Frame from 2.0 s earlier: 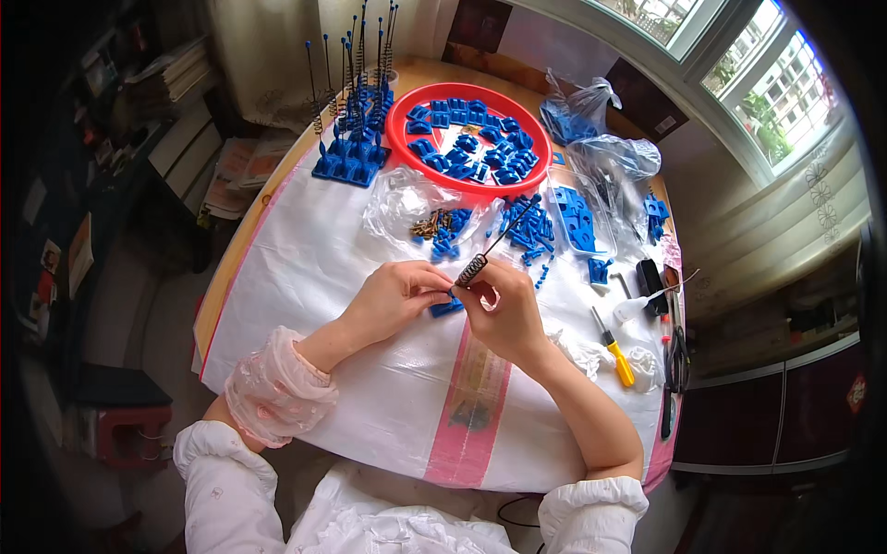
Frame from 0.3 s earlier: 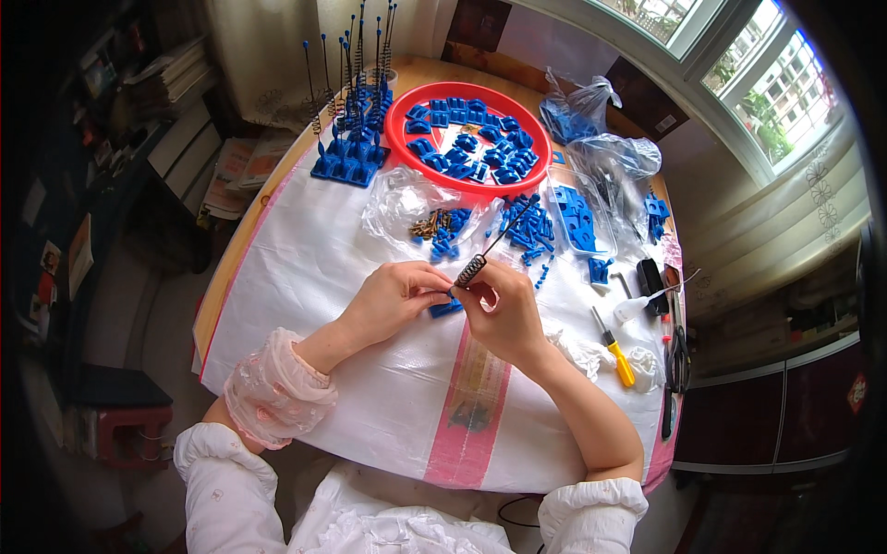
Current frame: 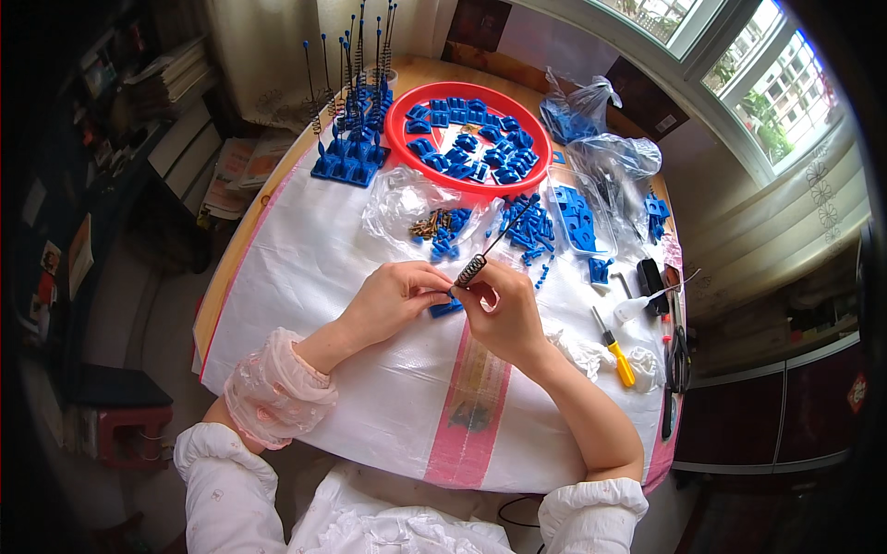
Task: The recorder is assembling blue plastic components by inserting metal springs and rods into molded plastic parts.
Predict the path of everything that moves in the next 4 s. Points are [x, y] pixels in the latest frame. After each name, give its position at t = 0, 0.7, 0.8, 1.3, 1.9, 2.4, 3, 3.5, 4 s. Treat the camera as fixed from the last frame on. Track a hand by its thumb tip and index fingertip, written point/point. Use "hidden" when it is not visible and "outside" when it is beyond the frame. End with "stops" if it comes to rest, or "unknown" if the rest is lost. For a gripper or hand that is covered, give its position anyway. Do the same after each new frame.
left hand: [446, 300]/[451, 290] [447, 301]/[453, 291] [447, 300]/[452, 290] [446, 300]/[451, 290] [447, 301]/[452, 290] [446, 300]/[452, 290] [449, 298]/[453, 288] [452, 292]/[454, 285] [441, 278]/[442, 270]

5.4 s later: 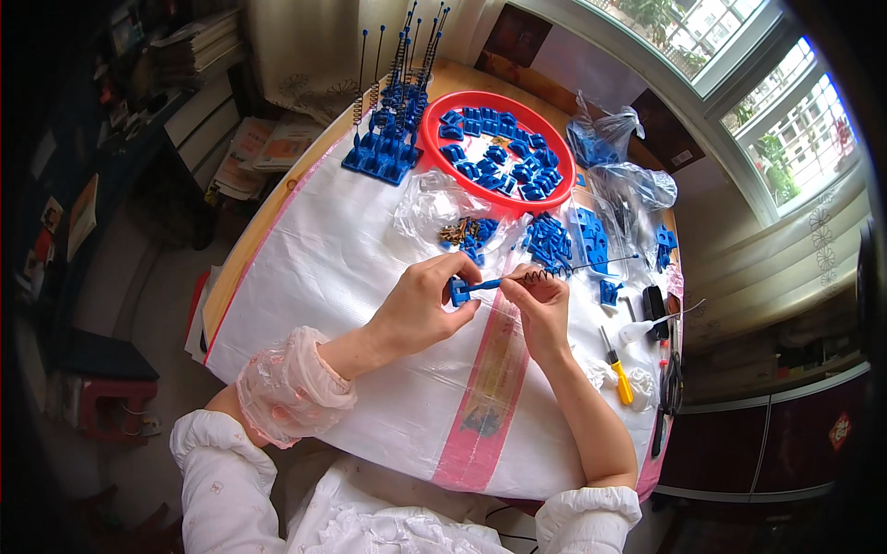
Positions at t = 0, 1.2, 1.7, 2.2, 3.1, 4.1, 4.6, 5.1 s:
left hand: [479, 299]/[476, 287] [483, 288]/[490, 294] [477, 285]/[484, 316] [479, 284]/[484, 272] [464, 251]/[486, 310] [479, 285]/[481, 300] [483, 292]/[491, 309] [482, 295]/[488, 311]
right hand: [503, 285]/[503, 283] [500, 285]/[498, 280] [506, 283]/[495, 280] [516, 272]/[508, 266] [517, 272]/[514, 273] [504, 283]/[500, 274] [501, 286]/[497, 281] [495, 294]/[494, 288]

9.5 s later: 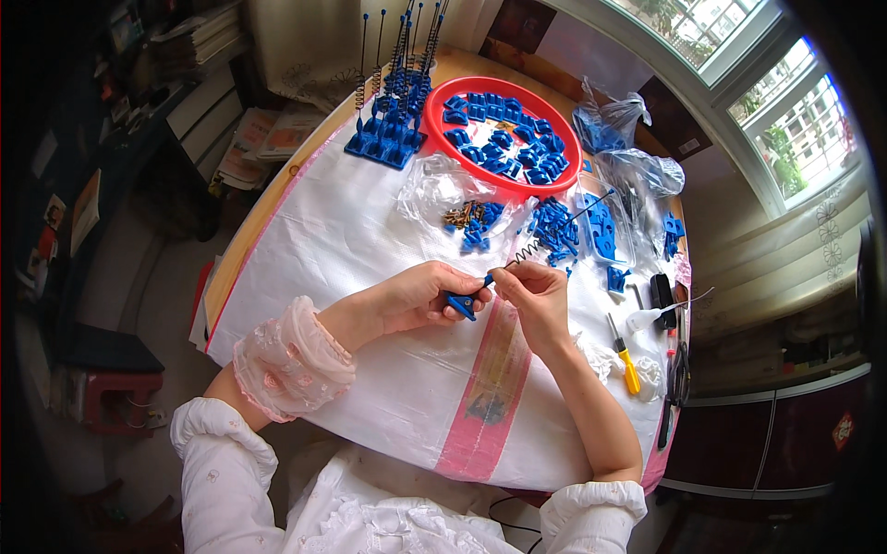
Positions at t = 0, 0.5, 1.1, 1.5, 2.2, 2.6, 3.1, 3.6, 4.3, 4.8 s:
left hand: [481, 279]/[487, 301] [483, 280]/[488, 302] [479, 283]/[483, 304] [481, 286]/[483, 305] [482, 286]/[483, 285] [481, 278]/[481, 270] [475, 272]/[482, 260] [480, 284]/[487, 254] [477, 273]/[484, 248] [483, 281]/[484, 258]

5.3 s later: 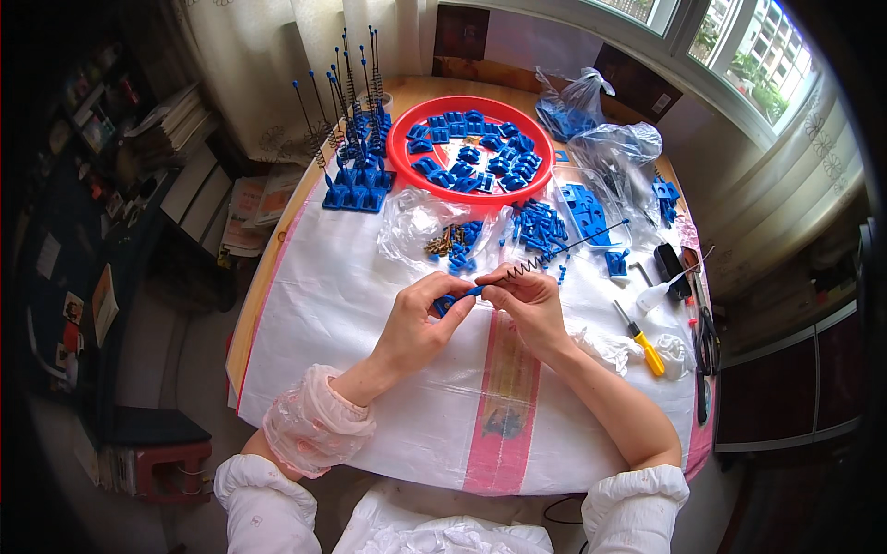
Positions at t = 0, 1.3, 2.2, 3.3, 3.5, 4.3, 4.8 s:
left hand: [473, 301]/[473, 291] [472, 302]/[480, 298] [473, 303]/[482, 298] [473, 302]/[485, 304] stops
right hand: [487, 289]/[480, 279] [484, 294]/[482, 291] [485, 294]/[483, 293] stops

